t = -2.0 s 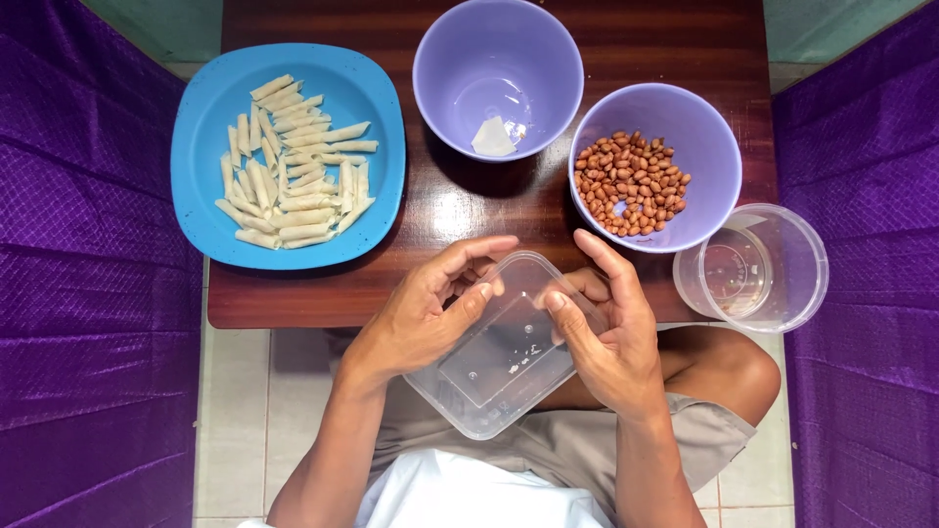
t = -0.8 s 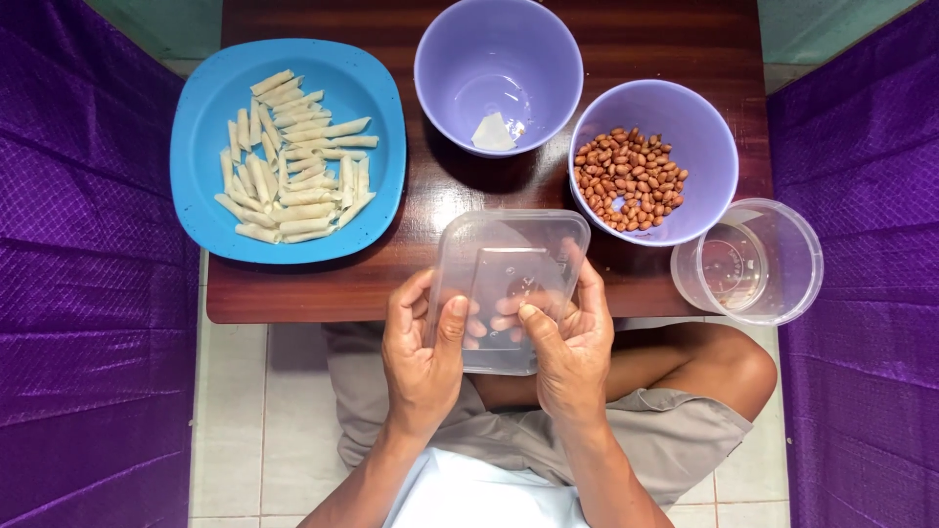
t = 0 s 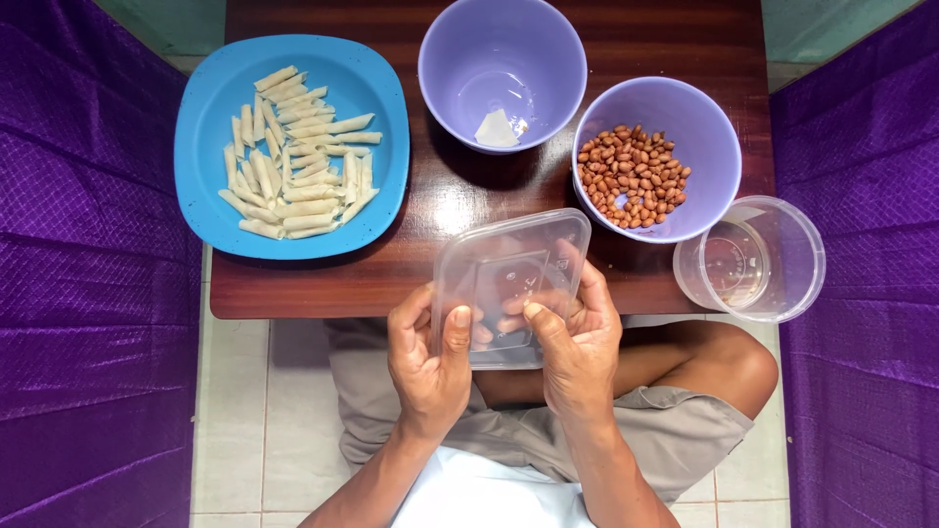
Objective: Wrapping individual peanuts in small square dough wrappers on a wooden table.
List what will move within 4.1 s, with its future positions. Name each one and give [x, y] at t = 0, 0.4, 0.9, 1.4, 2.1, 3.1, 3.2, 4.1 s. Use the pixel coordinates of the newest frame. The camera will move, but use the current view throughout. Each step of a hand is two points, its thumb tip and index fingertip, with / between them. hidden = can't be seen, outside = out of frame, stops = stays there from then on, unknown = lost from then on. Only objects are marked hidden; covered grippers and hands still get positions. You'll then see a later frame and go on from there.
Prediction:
clear rectangular plastic lid: [509, 289] [507, 287] [512, 288] [514, 290] [511, 292] [499, 284] [491, 279] [511, 276]
left hand: [468, 322]/[442, 290] [466, 314]/[439, 283] [470, 320]/[443, 299] [472, 325]/[442, 299] [468, 326]/[439, 296] [458, 315]/[428, 280] [450, 311]/[421, 274] [464, 300]/[442, 267]
right hand: [530, 312]/[561, 248] [527, 312]/[553, 248] [528, 309]/[558, 244] [533, 313]/[556, 252] [530, 324]/[552, 255] [534, 317]/[565, 248] [551, 316]/[589, 254] [533, 293]/[560, 243]

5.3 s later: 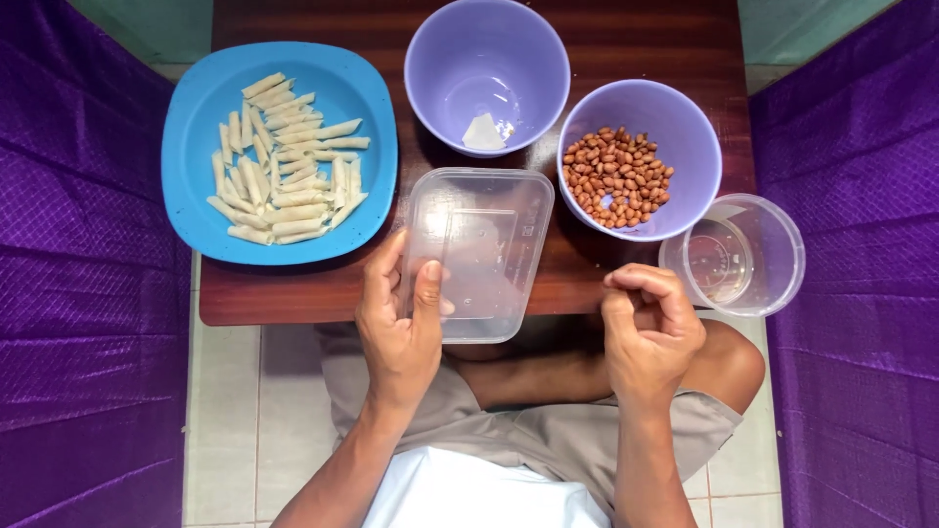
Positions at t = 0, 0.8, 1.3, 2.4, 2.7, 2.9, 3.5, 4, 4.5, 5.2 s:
clear rectangular plastic lid: [475, 254] [497, 283] [501, 280] [492, 250] stops
left hand: [432, 267]/[407, 230] [469, 274]/[466, 227] [519, 298]/[515, 253] [505, 345]/[520, 287] [512, 356]/[507, 291] [510, 352]/[512, 291] [505, 356]/[514, 299] [499, 353]/[510, 294] [502, 353]/[514, 294] [502, 346]/[515, 286]
right hand: [610, 282]/[615, 281] [621, 275]/[623, 260] [614, 273]/[620, 259] [500, 335]/[500, 287] [494, 326]/[504, 290] [496, 328]/[505, 293] [494, 336]/[508, 299] [488, 333]/[503, 296] [488, 334]/[506, 296] [492, 328]/[507, 289]

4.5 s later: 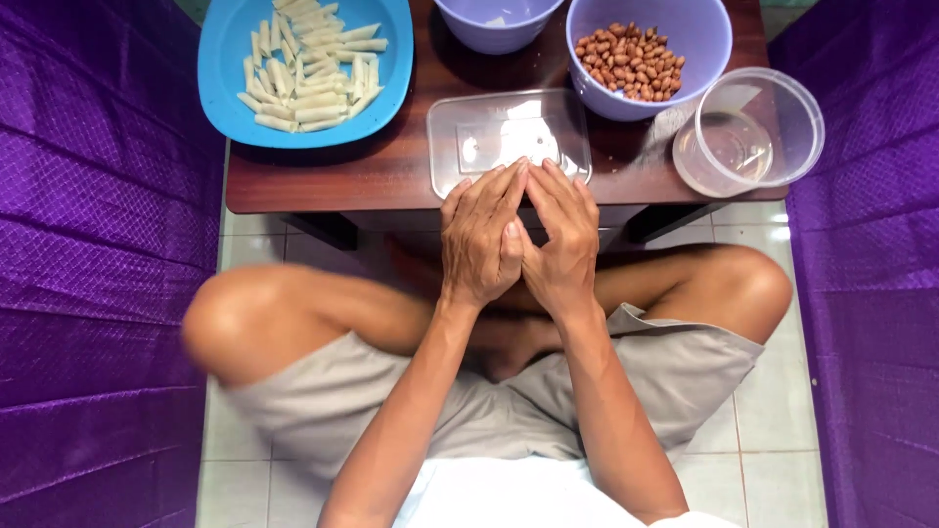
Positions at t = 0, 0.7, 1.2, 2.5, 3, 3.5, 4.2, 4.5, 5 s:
small white square dough wrapper: [494, 23] [494, 23] [494, 23] [494, 23] [494, 23] [500, 20] [509, 14] [514, 11] [505, 42]
purple plastic bowl without peanuts: [497, 18] [497, 18] [497, 18] [497, 18] [497, 18] outside outside outside outside
left hand: [517, 223]/[529, 166] [517, 214]/[530, 155] [509, 172]/[514, 128] [482, 122]/[501, 76] [455, 66]/[475, 27] [452, 53]/[466, 21] [481, 22]/outside [483, 37]/[490, 24] [478, 52]/[491, 34]
right hand: [504, 213]/[522, 169] [508, 204]/[523, 163] [509, 189]/[512, 164] [503, 155]/[518, 94] [515, 51]/outside [518, 5]/outside [522, 2]/outside outside [518, 33]/[510, 32]

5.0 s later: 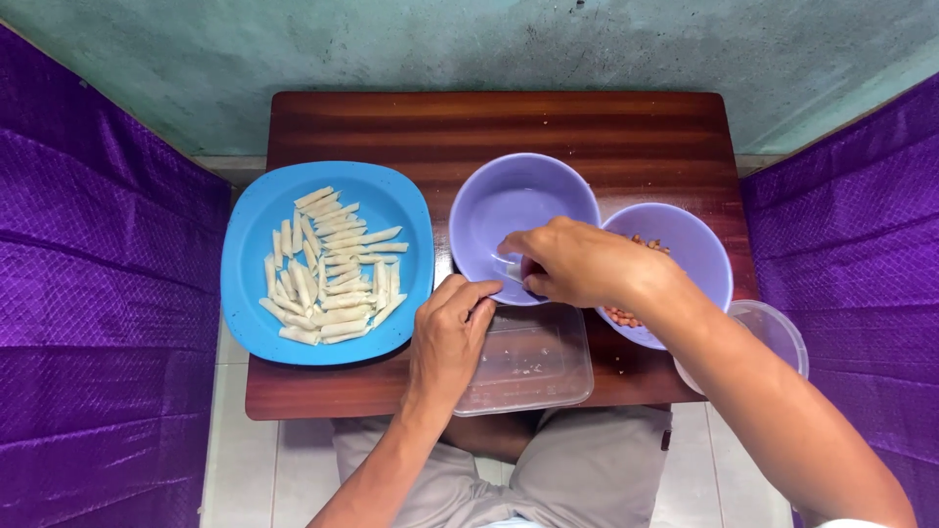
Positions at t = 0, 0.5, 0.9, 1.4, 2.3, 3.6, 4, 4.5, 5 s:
small white square dough wrapper: [514, 271] [520, 286] [527, 301] [516, 364] [523, 379] [522, 363] stops
left hand: [491, 300]/[504, 288] [485, 303]/[495, 291] [470, 299]/[476, 270] [517, 374]/[511, 390] [520, 359]/[509, 393] [516, 347]/[507, 379] [519, 348]/[528, 367] [516, 346]/[529, 365] [515, 346]/[522, 370]
right hand: [529, 285]/[520, 273] [521, 276]/[493, 252] [555, 293]/[528, 238] [514, 387]/[524, 346] [533, 368]/[539, 332] [544, 355]/[547, 336] [543, 355]/[550, 330] [546, 352]/[550, 325] [533, 360]/[548, 316]

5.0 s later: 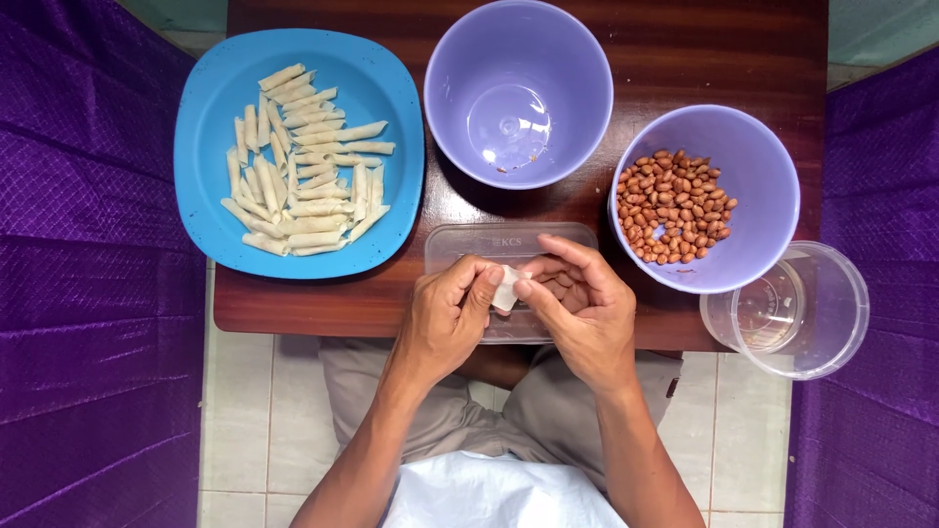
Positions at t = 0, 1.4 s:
small white square dough wrapper: [506, 289] [482, 295]
left hand: [497, 269]/[505, 296] [511, 283]/[490, 298]
right hand: [520, 287]/[542, 239] [509, 303]/[525, 236]

